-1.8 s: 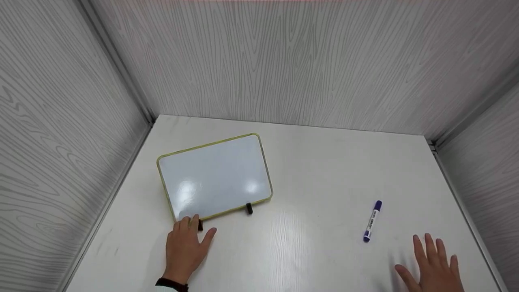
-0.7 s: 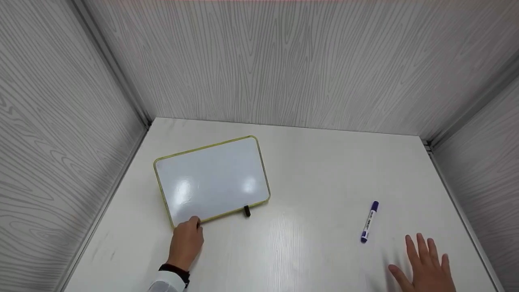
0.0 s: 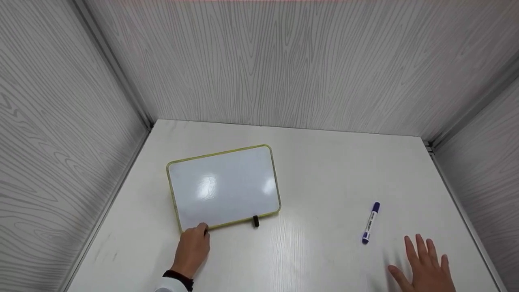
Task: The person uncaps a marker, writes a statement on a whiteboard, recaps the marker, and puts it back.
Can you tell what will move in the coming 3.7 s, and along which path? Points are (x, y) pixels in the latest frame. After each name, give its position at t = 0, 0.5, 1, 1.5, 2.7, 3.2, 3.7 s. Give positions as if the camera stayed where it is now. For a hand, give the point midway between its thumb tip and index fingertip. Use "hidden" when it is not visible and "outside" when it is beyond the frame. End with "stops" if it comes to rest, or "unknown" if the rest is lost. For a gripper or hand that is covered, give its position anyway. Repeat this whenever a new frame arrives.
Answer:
yellow-framed whiteboard: (225, 188) (233, 193) (240, 197) (248, 201) (266, 207) (274, 211) (279, 214)
left hand: (206, 228) (213, 234) (218, 237) (225, 241) (238, 250) (243, 252) (246, 255)

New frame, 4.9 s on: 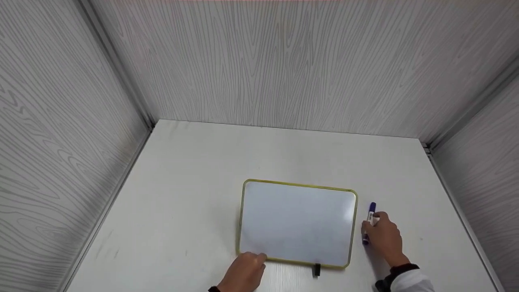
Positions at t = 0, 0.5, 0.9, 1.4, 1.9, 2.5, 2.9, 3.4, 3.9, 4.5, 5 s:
white and blue marker: (370, 222) (386, 221) (396, 225) (366, 237) (348, 246) (332, 255) (321, 266) (312, 276) (310, 283) (311, 284) (320, 281)
blue marker cap: (372, 208) (390, 203) (391, 207) (354, 225) (334, 237) (316, 250) (306, 264) hidden hidden hidden hidden
left hand: (260, 262) (260, 264) (263, 265) (265, 267) (267, 267) (281, 256) (302, 260) (303, 274) (298, 281) (302, 281) (300, 277)
right hand: (365, 214) (383, 213) (395, 221) (363, 234) (344, 242) (328, 252) (316, 262) (307, 272) (302, 278) (303, 279) (312, 273)

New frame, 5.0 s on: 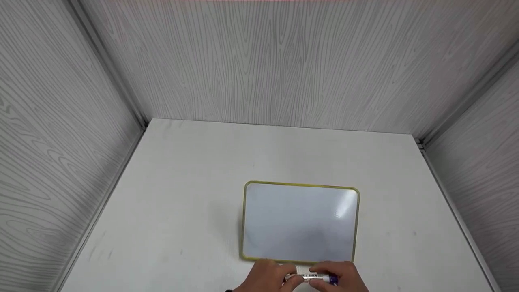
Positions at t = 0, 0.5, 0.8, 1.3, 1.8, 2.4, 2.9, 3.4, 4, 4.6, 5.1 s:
white and blue marker: (315, 277) (317, 270) (330, 271) (340, 261) (329, 260) (319, 249) (304, 239) (284, 231) (271, 226) (269, 224) (271, 233)
left hand: (294, 274) (300, 274) (293, 274) outside outside (269, 241) (242, 210) (239, 209) (241, 212) stops
right hand: (307, 269) (308, 263) (310, 264) (317, 254) (308, 251) (300, 239) (289, 228) (271, 222) (258, 218) (257, 215) (259, 224)

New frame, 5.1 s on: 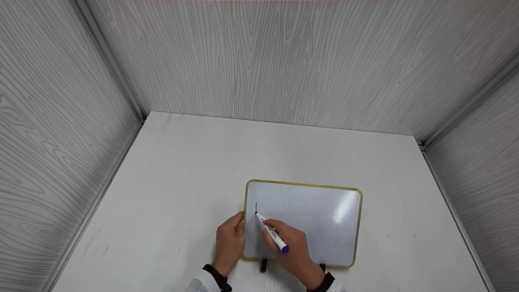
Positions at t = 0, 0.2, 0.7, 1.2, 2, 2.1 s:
white and blue marker: (272, 233) (273, 238) (273, 246) (273, 234) (279, 234) (279, 234)
right hand: (260, 223) (261, 229) (261, 237) (262, 226) (267, 225) (267, 225)

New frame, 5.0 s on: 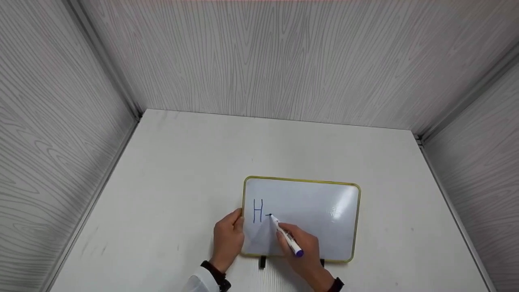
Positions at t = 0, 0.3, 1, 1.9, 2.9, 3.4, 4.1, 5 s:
white and blue marker: (287, 236) (289, 232) (283, 240) (295, 236) (298, 224) (297, 235) (297, 244) (304, 224)
right hand: (275, 226) (276, 221) (271, 230) (283, 226) (286, 214) (284, 224) (284, 235) (292, 213)

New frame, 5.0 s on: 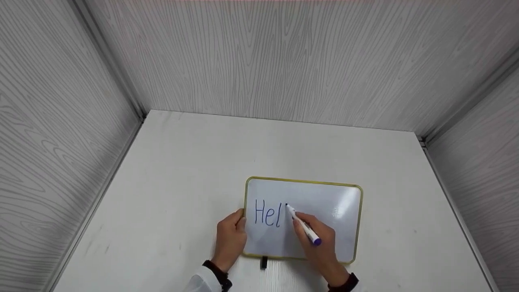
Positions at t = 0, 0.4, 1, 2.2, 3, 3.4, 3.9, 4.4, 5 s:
white and blue marker: (304, 225) (303, 230) (300, 245) (308, 238) (304, 241) (309, 242) (310, 233) (317, 241) (322, 236)
right hand: (292, 214) (290, 219) (287, 234) (296, 227) (292, 231) (297, 232) (299, 223) (306, 230) (310, 225)

